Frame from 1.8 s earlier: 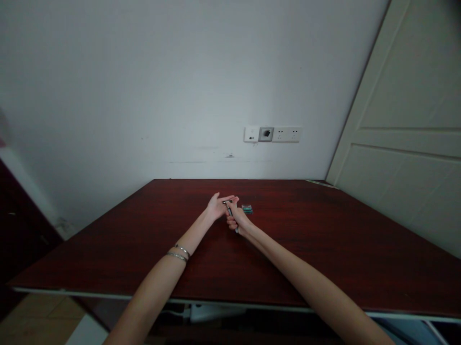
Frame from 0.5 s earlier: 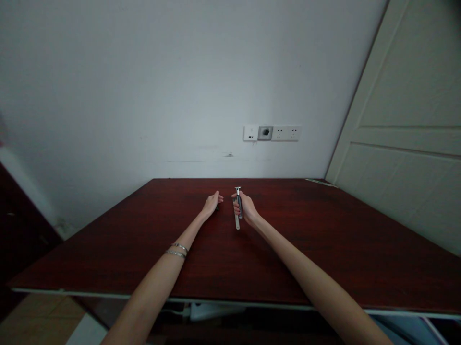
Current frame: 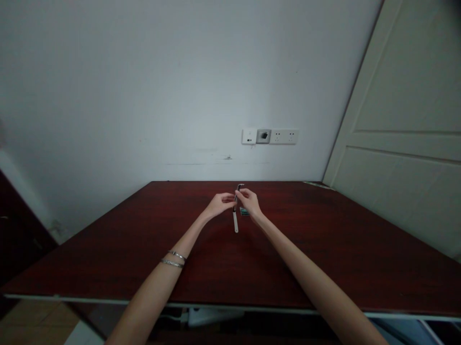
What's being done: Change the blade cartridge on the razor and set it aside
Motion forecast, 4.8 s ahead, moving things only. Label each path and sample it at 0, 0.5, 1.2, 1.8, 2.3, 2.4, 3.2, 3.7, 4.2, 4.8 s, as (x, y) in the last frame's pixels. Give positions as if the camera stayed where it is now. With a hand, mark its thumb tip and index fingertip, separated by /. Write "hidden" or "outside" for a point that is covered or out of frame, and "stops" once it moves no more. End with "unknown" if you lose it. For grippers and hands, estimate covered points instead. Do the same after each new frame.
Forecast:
grey and black razor handle: (238, 198) (224, 194) (224, 194) (223, 194) (226, 196) (228, 197) (230, 200) (234, 204) (233, 202) (232, 201)
white toothbrush: (236, 221) (236, 221) (243, 188) (253, 192) (250, 191) (246, 192) (251, 191) (247, 191) (250, 198) (248, 204)
left hand: (237, 205)/(238, 199) (228, 193)/(228, 192) (227, 195)/(227, 191) (225, 197)/(227, 195) (227, 199)/(231, 197) (228, 200)/(232, 197) (233, 201)/(232, 197) stops
right hand: (235, 192)/(237, 193) (236, 208)/(238, 209) (247, 196)/(242, 189) (255, 195)/(249, 189) (255, 194)/(248, 188) (252, 196)/(245, 189) (256, 194)/(250, 187) (253, 195)/(248, 187) (246, 200)/(242, 203) (245, 204)/(243, 209)

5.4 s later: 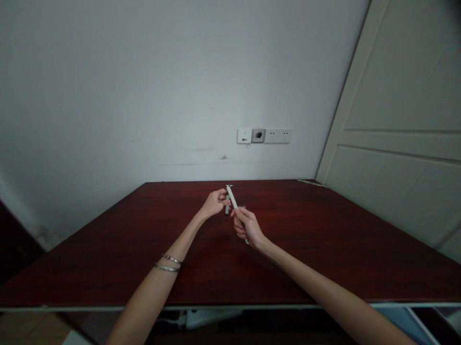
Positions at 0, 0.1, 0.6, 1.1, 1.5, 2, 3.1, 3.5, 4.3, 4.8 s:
grey and black razor handle: (227, 201) (229, 202) (227, 202) (229, 203) (228, 201) (227, 201) (220, 194) (228, 203) stops
white toothbrush: (237, 211) (240, 204) (235, 213) (238, 199) (242, 197) (244, 196) (248, 197) (243, 191) (244, 193) (243, 205)
right hand: (236, 206)/(235, 213) (237, 204)/(236, 211) (235, 210)/(231, 217) (240, 201)/(235, 191) (242, 199)/(237, 188) (246, 198)/(240, 188) (251, 201)/(244, 192) (248, 195)/(240, 187) (244, 193)/(240, 195) (241, 201)/(238, 206)

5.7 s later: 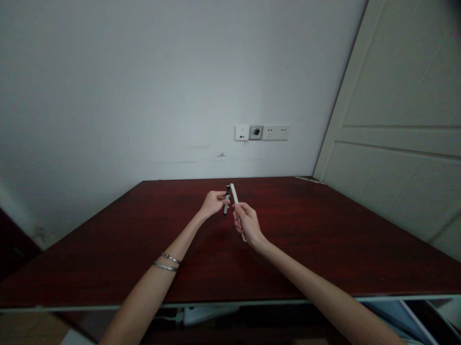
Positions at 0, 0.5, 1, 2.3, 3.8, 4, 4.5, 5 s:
white toothbrush: (238, 210) (244, 200) (241, 205) (250, 195) (239, 225) stops
left hand: (231, 202)/(232, 198) (227, 198)/(230, 193) (226, 198)/(229, 190) (226, 195)/(226, 192) (226, 198)/(227, 195) stops
right hand: (235, 203)/(234, 207) (241, 200)/(239, 204) (240, 205)/(234, 207) (249, 193)/(249, 203) (238, 224)/(233, 221) (244, 205)/(241, 205) stops

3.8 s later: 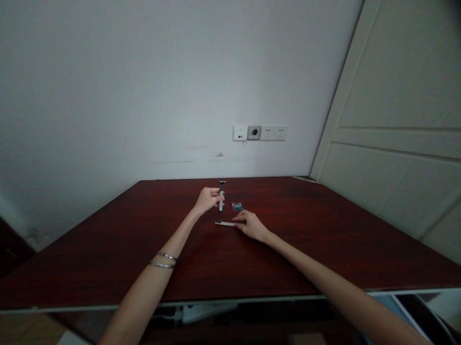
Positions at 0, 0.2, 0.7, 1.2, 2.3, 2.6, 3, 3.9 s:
green blade cartridge (new): (238, 209) (238, 209) (235, 207) (235, 207) (227, 198) (227, 196) (233, 186) (227, 187)
left hand: (224, 198)/(225, 195) (225, 199)/(226, 196) (225, 201)/(227, 198) (226, 201)/(227, 197) (225, 198)/(225, 195) (224, 194)/(223, 190) (225, 196)/(221, 192) (231, 207)/(223, 206)
right hand: (237, 223)/(232, 220) (242, 205)/(239, 205) (238, 206)/(235, 207) (238, 205)/(237, 206) (232, 201)/(227, 199) (233, 199)/(228, 197) (237, 186)/(234, 187) (233, 187)/(230, 187)

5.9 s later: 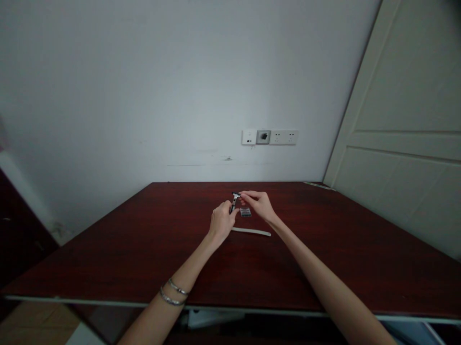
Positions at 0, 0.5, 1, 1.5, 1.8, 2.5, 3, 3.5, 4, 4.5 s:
grey and black razor handle: (233, 205) (232, 205) (227, 206) (230, 202) (232, 203) (236, 210) (236, 213) stops
green blade cartridge (new): (237, 194) (238, 194) (230, 189) (228, 187) (230, 187) (234, 200) (233, 204) (232, 205) (232, 205) hidden
green blade cartridge (old): (216, 212) (216, 212) (216, 212) (216, 212) (216, 212) (216, 212) (216, 212) (216, 211) (215, 211) (237, 203)
left hand: (237, 210)/(233, 211) (236, 209)/(233, 210) (230, 201)/(232, 205) (233, 199)/(235, 200) (235, 200)/(236, 202) (218, 197)/(218, 198) (215, 201)/(216, 201) (218, 215)/(219, 207) (216, 214)/(217, 206) (235, 209)/(237, 192)
right hand: (242, 195)/(239, 195) (243, 194)/(239, 194) (243, 195)/(244, 203) (228, 213)/(233, 214) (231, 213)/(234, 215) (233, 218)/(237, 217) (234, 221)/(238, 219) (236, 212)/(241, 217) (242, 209)/(248, 216) (243, 201)/(241, 203)

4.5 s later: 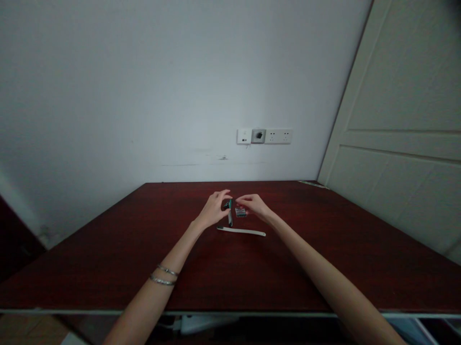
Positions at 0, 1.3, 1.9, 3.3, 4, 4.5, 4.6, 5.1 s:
white toothbrush: (242, 231) (242, 231) (242, 231) (242, 231) (242, 231) (242, 231) (242, 231) (250, 224)
green blade cartridge (old): (231, 203) (236, 199) (237, 202) (240, 211) stops
left hand: (230, 209)/(232, 192) (234, 202)/(232, 200) (235, 203)/(234, 203) (240, 218)/(240, 202) (234, 203)/(234, 201) (231, 213)/(226, 216) (232, 213)/(227, 216) (232, 209)/(226, 210)
right hand: (238, 201)/(236, 203) (239, 199)/(239, 198) (242, 204)/(238, 202) (246, 212)/(244, 212) (247, 211)/(246, 213) (249, 232)/(249, 231) (250, 231)/(250, 231) (262, 228)/(261, 228)

